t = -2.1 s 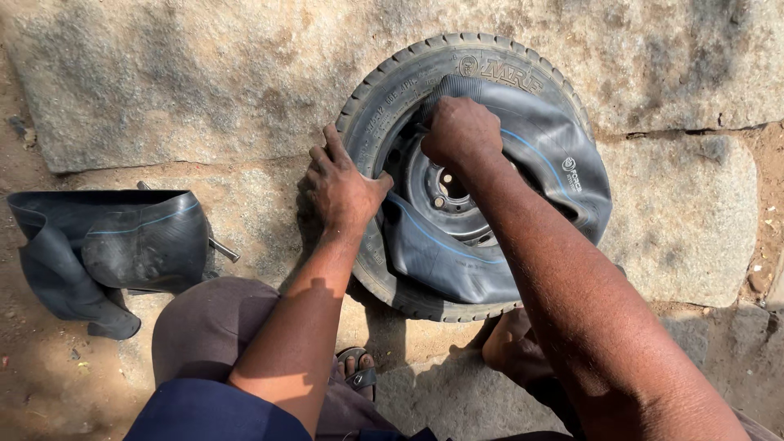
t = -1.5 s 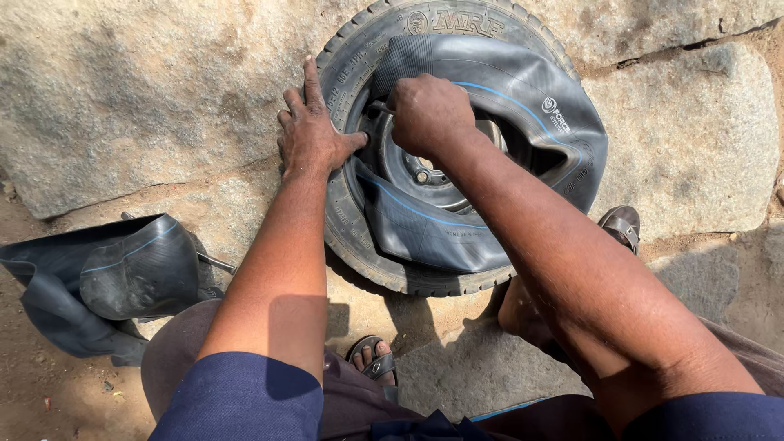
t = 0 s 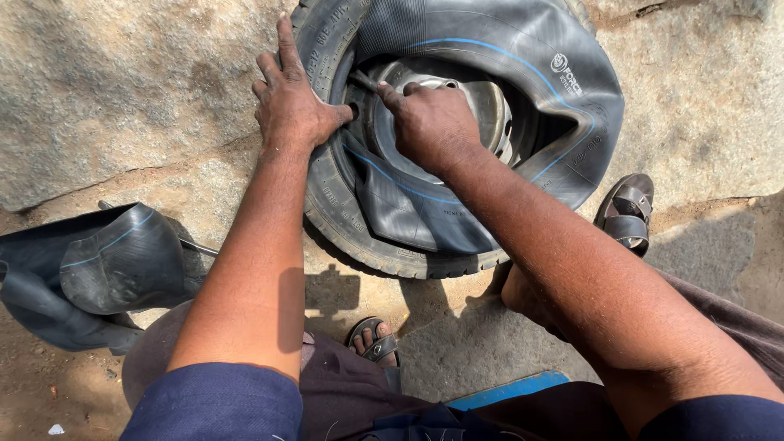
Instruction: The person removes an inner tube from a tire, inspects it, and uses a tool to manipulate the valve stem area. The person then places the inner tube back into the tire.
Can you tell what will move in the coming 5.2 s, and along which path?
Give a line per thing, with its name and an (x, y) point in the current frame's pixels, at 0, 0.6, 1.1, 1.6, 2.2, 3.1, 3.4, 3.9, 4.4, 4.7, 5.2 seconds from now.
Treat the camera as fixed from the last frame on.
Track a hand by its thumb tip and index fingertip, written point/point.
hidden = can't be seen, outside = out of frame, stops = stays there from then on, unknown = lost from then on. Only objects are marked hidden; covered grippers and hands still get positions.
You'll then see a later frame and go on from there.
black tire on steel rim: (441, 123) (438, 125) (434, 146) (435, 132) (449, 155) (653, 182) (704, 199) (720, 209) (701, 219) (698, 227) (649, 210)
black inner tube with blue stripe: (508, 123) (503, 80) (496, 84) (496, 84) (487, 15) (566, 199) (585, 243) (578, 244) (732, 111) (737, 114) (719, 141)
left hand: (347, 115)/(278, 18) (378, 183)/(282, 165) (321, 176)/(299, 184) (293, 197)/(237, 194) (294, 150)/(336, 103) (676, 279)/(629, 56) (700, 304)/(698, 128) (692, 308)/(752, 178) (627, 348)/(686, 258) (639, 357)/(647, 206) (610, 122)/(534, 116)
right hand: (406, 116)/(382, 82) (380, 103)/(378, 97) (364, 199)/(383, 194) (365, 179)/(405, 160) (507, 152)/(523, 140) (729, 130)/(653, 85) outside/(726, 80) (780, 162)/(711, 110) (665, 174)/(629, 126) (676, 176)/(620, 142) (712, 212)/(645, 180)

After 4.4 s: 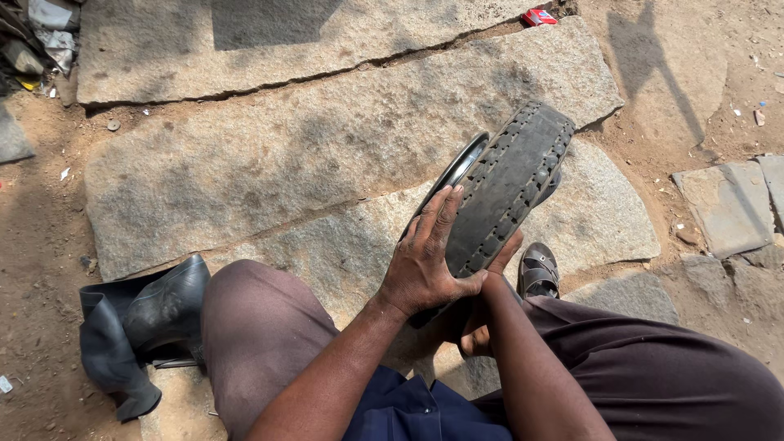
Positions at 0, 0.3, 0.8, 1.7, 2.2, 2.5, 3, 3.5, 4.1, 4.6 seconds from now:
black tire on steel rim: (496, 202) (494, 205) (494, 220) (434, 181) (386, 233) (386, 236) (393, 234) stops
black inner tube with blue stripe: (550, 186) (549, 185) (545, 198) (536, 224) (613, 170) (611, 186) (394, 170) (375, 228) (371, 221) (382, 217)
left hand: (488, 283)/(458, 192) (482, 271)/(456, 190) (461, 184)/(435, 197) (422, 182)/(360, 122) (316, 234)/(301, 265) (329, 248)/(321, 269) (270, 247)/(252, 268) (311, 265)/(283, 283) (317, 241)/(320, 235) (312, 231)/(330, 233)
right hand: (517, 216)/(485, 193) (512, 208)/(485, 203) (529, 217)/(494, 212) (622, 198)/(569, 185) (713, 116)/(674, 155) (659, 105)/(642, 143) (408, 277)/(433, 263) (462, 242)/(470, 202) (444, 263)/(439, 222) (406, 289)/(389, 246)

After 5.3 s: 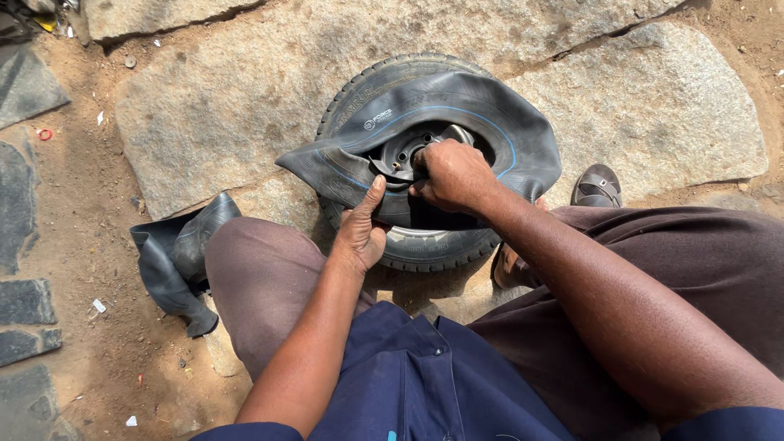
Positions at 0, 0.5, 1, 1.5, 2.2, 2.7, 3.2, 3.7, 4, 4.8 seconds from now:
black inner tube with blue stripe: (423, 147) (416, 157) (417, 155) (414, 150) (402, 155) (400, 157) (421, 155) (403, 157) (406, 158) (392, 163)
left hand: (376, 181)/(387, 179) (378, 191)/(382, 179) (375, 159)/(377, 155) (371, 147)/(369, 140) (339, 177)/(340, 165) (339, 178)/(343, 169) (355, 169)/(356, 179) (350, 170)/(348, 170) (342, 163)/(344, 162) (357, 179)/(314, 154)
right hand: (413, 196)/(421, 175) (407, 183)/(404, 178) (415, 134)/(421, 144) (418, 106)/(420, 120) (426, 216)/(429, 209) (406, 214)/(426, 210) (402, 202)/(423, 186) (412, 227)/(423, 199) (410, 236)/(405, 192) (409, 218)/(408, 199)

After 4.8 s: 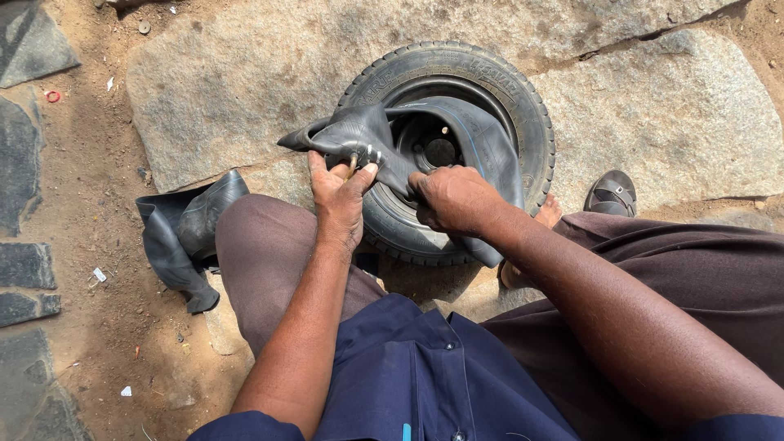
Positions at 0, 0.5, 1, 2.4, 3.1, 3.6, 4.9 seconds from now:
black inner tube with blue stripe: (410, 153) (408, 156) (409, 158) (409, 161) (410, 159) (412, 164) (419, 172)
left hand: (374, 167)/(331, 138) (382, 170)/(343, 147) (379, 176)/(336, 148) (383, 181)/(345, 155) (383, 185)/(334, 162) (359, 165)/(364, 169) (377, 167)/(376, 177)
right hand: (422, 211)/(422, 191) (416, 227)/(428, 202) (419, 236)/(432, 211) (429, 233)/(433, 209) (430, 238)/(431, 214) (437, 245)/(437, 224) (414, 185)/(421, 189)

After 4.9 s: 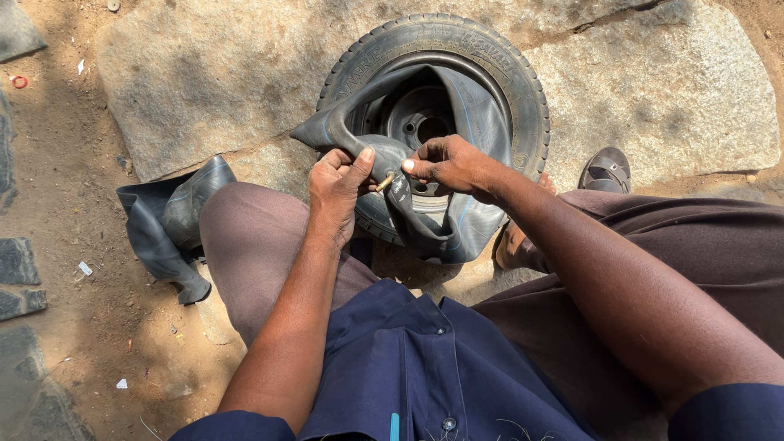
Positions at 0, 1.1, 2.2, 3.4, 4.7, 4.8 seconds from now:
left hand: (367, 149)/(367, 160) (376, 166)/(380, 176) (377, 152)/(352, 123) (374, 162)/(333, 146) (366, 160)/(371, 153) (369, 162)/(378, 155)
right hand: (406, 167)/(413, 171) (407, 164)/(429, 168) (414, 124)/(424, 138) (402, 168)/(412, 162) (405, 151)/(408, 181) (417, 129)/(408, 168)

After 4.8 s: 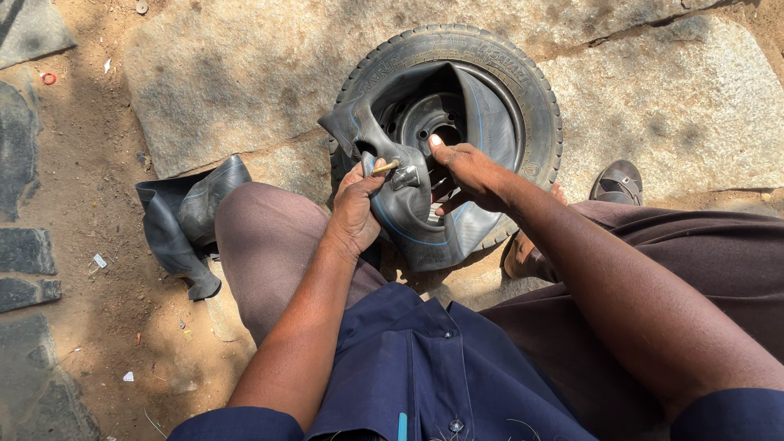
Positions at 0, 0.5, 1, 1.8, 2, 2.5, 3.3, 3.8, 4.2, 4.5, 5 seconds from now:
left hand: (383, 166)/(392, 160) (373, 155)/(383, 178) (398, 182)/(388, 173) (386, 160)/(394, 170) (394, 156)/(401, 166) (416, 174)/(426, 171) (387, 163)/(388, 170) (371, 182)/(366, 186) (384, 178)/(380, 181) (377, 152)/(386, 164) (402, 163)/(393, 155)
right hand: (432, 135)/(421, 173) (414, 163)/(421, 174) (411, 175)/(427, 173) (425, 145)/(425, 169) (425, 149)/(421, 169) (439, 140)/(452, 144) (427, 142)/(428, 152) (412, 179)/(403, 191) (419, 176)/(422, 181) (443, 138)/(446, 143) (435, 143)/(441, 145)

